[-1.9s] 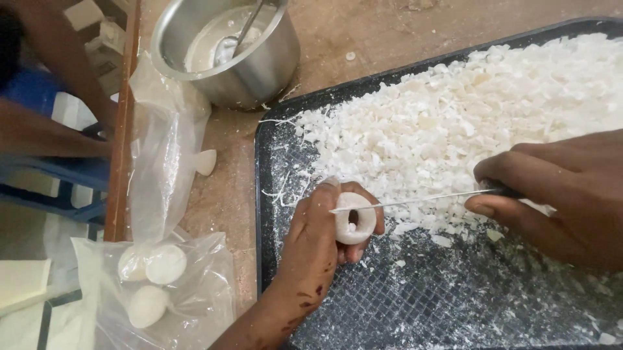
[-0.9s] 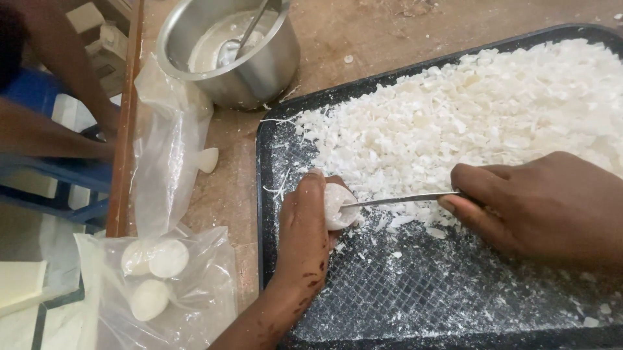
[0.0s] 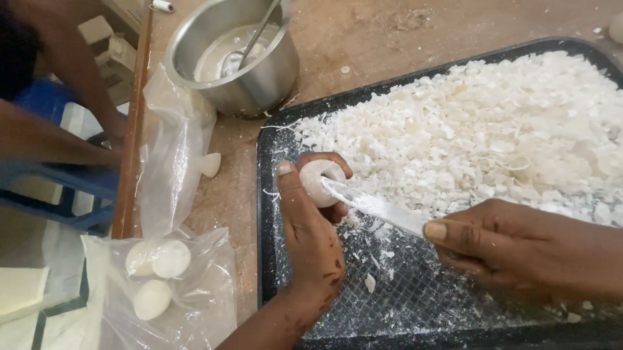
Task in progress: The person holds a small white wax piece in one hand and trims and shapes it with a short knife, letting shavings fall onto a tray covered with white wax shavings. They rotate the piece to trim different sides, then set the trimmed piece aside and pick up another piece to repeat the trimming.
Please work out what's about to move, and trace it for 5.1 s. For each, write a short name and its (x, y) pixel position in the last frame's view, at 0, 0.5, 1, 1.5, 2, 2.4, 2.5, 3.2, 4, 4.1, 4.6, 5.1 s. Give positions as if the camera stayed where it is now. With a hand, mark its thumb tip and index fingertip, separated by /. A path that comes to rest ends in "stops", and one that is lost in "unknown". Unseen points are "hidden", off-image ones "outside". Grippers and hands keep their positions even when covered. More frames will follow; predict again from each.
small white wax piece with a hole: (321, 182) (331, 184) (351, 208) (342, 198) (342, 184) (357, 195) (356, 198) (368, 201) (370, 201) (373, 201) (388, 224) (393, 228)
short knife with a blue and black handle: (404, 219) (454, 183) (452, 190) (413, 221) (424, 197) (441, 190) (439, 200) (408, 220) (435, 201) (436, 195) (433, 211) (432, 218)
left hand: (281, 165)/(338, 173) (304, 163)/(346, 169) (343, 166)/(372, 206) (323, 178)/(351, 176) (311, 158)/(353, 165) (329, 173)/(366, 176) (330, 174)/(366, 181) (333, 179)/(378, 186) (356, 166)/(381, 200) (356, 164)/(386, 201) (376, 174)/(394, 225) (371, 182)/(402, 231)
right hand: (434, 228)/(484, 275) (472, 200)/(495, 194) (473, 214)/(469, 180) (433, 231)/(449, 244) (437, 210)/(462, 228) (463, 212)/(481, 204) (465, 219)/(482, 209) (431, 231)/(454, 262) (500, 207)/(447, 186) (500, 209)/(447, 187) (495, 210)/(443, 196) (463, 229)/(456, 215)

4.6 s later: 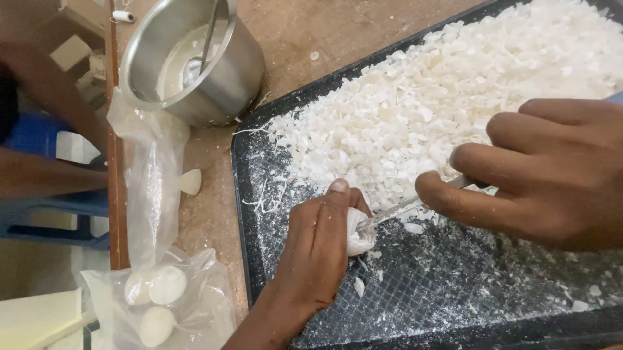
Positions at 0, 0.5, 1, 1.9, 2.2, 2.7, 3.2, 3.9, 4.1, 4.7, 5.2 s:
small white wax piece with a hole: (359, 231) (365, 235) (365, 235) (368, 226) (368, 220) (363, 229) (354, 223) (319, 194) (346, 213) (366, 246) (377, 243)
short knife with a blue and black handle: (414, 204) (414, 210) (415, 221) (413, 197) (415, 189) (406, 219) (402, 222) (432, 179) (424, 218) (422, 215) (409, 218)
left hand: (337, 180)/(368, 229) (333, 189)/(377, 235) (327, 188)/(380, 234) (362, 154)/(353, 231) (360, 163)/(372, 210) (322, 183)/(379, 217) (305, 181)/(370, 208) (268, 160)/(341, 167) (299, 162)/(354, 185) (330, 169)/(386, 243) (337, 173)/(394, 232)
right hand: (482, 195)/(422, 186) (448, 221)/(440, 204) (436, 223)/(479, 238) (451, 214)/(464, 195) (446, 205)/(457, 180) (436, 230)/(476, 232) (421, 227)/(455, 254) (458, 196)/(477, 187) (445, 223)/(461, 198) (453, 227)/(467, 197) (426, 238)/(455, 231)

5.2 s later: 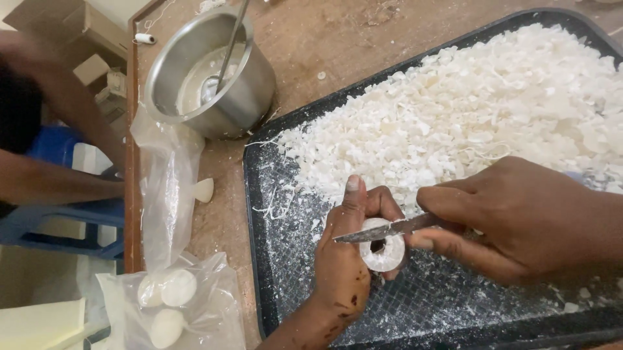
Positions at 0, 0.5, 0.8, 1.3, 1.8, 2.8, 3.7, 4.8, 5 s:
small white wax piece with a hole: (382, 246) (389, 245) (386, 242) (369, 214) (361, 173) (275, 211) (299, 220) (345, 268) (382, 284)
short knife with a blue and black handle: (411, 225) (411, 237) (409, 239) (415, 236) (429, 171) (373, 265) (447, 265) (405, 203) (405, 207)
left hand: (345, 180)/(398, 236) (342, 190)/(401, 230) (336, 193)/(397, 226) (318, 177)/(380, 191) (368, 187)/(359, 146) (270, 193)/(287, 183) (306, 234)/(300, 205) (355, 305)/(350, 238) (389, 303)/(368, 239)
right hand: (427, 244)/(454, 238) (429, 273)/(452, 248) (422, 271)/(448, 254) (433, 258)/(447, 233) (451, 180)/(454, 169) (429, 256)/(389, 238) (492, 290)/(494, 288) (473, 232)/(430, 202) (471, 253)/(426, 213)

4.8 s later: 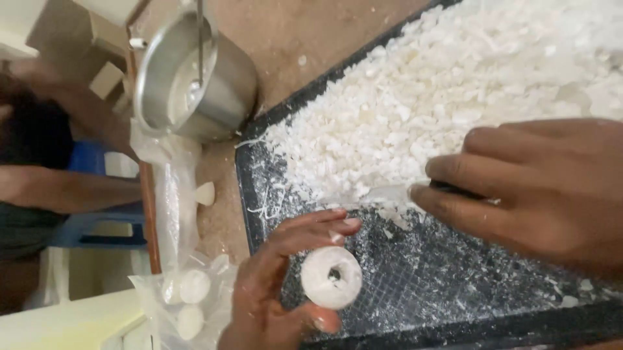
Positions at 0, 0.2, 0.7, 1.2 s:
small white wax piece with a hole: (331, 277) (371, 288) (261, 241) (281, 244)
short knife with a blue and black handle: (402, 192) (401, 198) (398, 230) (383, 256)
left hand: (338, 316)/(338, 243) (374, 309)/(358, 240) (290, 258)/(252, 216) (287, 261)/(268, 226)
right hand: (478, 214)/(428, 189) (475, 237)/(424, 202) (479, 234)/(418, 218) (453, 259)/(398, 235)

